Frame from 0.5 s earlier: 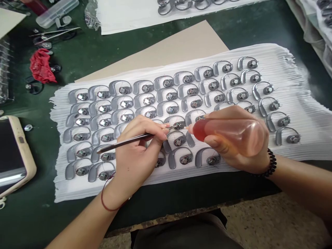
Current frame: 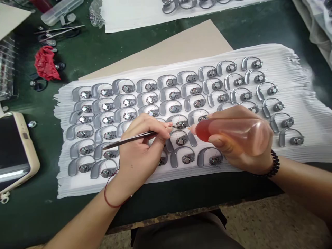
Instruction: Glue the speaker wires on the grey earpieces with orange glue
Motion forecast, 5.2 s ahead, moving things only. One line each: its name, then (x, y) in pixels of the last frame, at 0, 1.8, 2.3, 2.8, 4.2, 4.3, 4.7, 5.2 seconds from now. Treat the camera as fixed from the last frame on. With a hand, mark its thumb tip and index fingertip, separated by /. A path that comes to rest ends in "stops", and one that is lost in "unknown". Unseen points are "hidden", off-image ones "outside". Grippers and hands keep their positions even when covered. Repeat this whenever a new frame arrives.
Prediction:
orange glue squeeze bottle: (232, 133) (221, 139) hidden (297, 16) (200, 98) stops
black tweezers: (136, 138) (143, 134) (137, 122) (180, 157) stops
left hand: (168, 130)/(168, 140) (171, 129)/(172, 139) (163, 122)/(164, 111) (181, 135)/(182, 142) stops
right hand: (206, 137)/(208, 132) (196, 145)/(202, 132) unknown

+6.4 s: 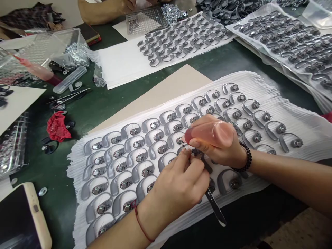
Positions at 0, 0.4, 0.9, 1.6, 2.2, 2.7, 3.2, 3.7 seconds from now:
orange glue squeeze bottle: (210, 135) (214, 131) (215, 133) (216, 133) (216, 134) (214, 131) (212, 136) (214, 145)
black tweezers: (206, 190) (162, 161) (154, 150) (153, 149) (153, 149) (153, 145) stops
left hand: (199, 168)/(199, 174) (173, 151)/(183, 157) (172, 145)/(178, 151) (169, 145)/(179, 151) (169, 145)/(179, 150) (169, 144)/(178, 148) (170, 144)/(179, 149) (172, 144)/(180, 150)
right hand: (190, 142)/(195, 141) (191, 142)/(193, 136) (192, 142)/(193, 138) (191, 144)/(195, 139) (193, 143)/(198, 140) (191, 140)/(194, 138) (190, 143)/(194, 141) (191, 155)/(193, 149)

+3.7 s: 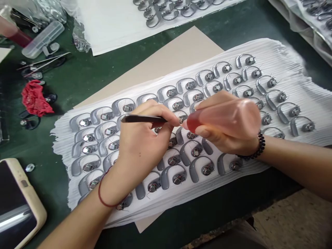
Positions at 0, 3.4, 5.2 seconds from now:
orange glue squeeze bottle: (223, 119) hidden outside
black tweezers: (149, 120) (50, 158) (83, 167)
grey ear-hook earpiece: hidden (100, 143) (136, 154)
left hand: (170, 122)/(179, 127) (83, 152)/(84, 156) (107, 170)/(110, 173)
right hand: (193, 131)/(195, 125) outside/(308, 90) outside

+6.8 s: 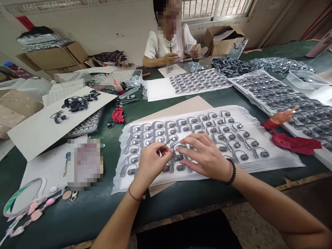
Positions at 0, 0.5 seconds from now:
black tweezers: (165, 145) (149, 132)
left hand: (171, 149)/(166, 155) (153, 135)/(159, 138)
right hand: (183, 159)/(180, 149) (186, 137)/(187, 133)

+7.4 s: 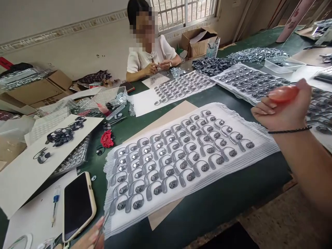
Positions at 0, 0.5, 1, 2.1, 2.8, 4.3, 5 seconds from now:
orange glue squeeze bottle: (283, 94) (185, 110) (182, 118) (181, 129) (183, 132) (184, 124) (185, 131)
right hand: (297, 83)/(279, 100) (176, 111)/(180, 118) (173, 124)/(176, 126) (172, 136)/(173, 130) (173, 138)/(174, 133) (174, 131)/(177, 127) (174, 137)/(177, 130)

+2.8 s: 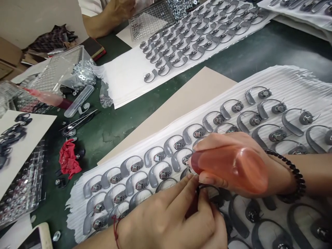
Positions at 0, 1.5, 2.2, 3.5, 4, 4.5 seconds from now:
orange glue squeeze bottle: (229, 166) (252, 158) (238, 164) (252, 172) (246, 184) hidden
black tweezers: hidden hidden hidden (139, 166) (153, 140) (148, 141)
left hand: (208, 215)/(214, 211) (190, 208)/(197, 204) (191, 204)/(195, 216) (174, 163)/(180, 163) (181, 156)/(180, 152) (181, 160)/(180, 155)
right hand: (200, 179)/(200, 162) (212, 176)/(219, 162) (204, 176)/(210, 156) (206, 183)/(212, 160) (199, 203)/(224, 171) unknown

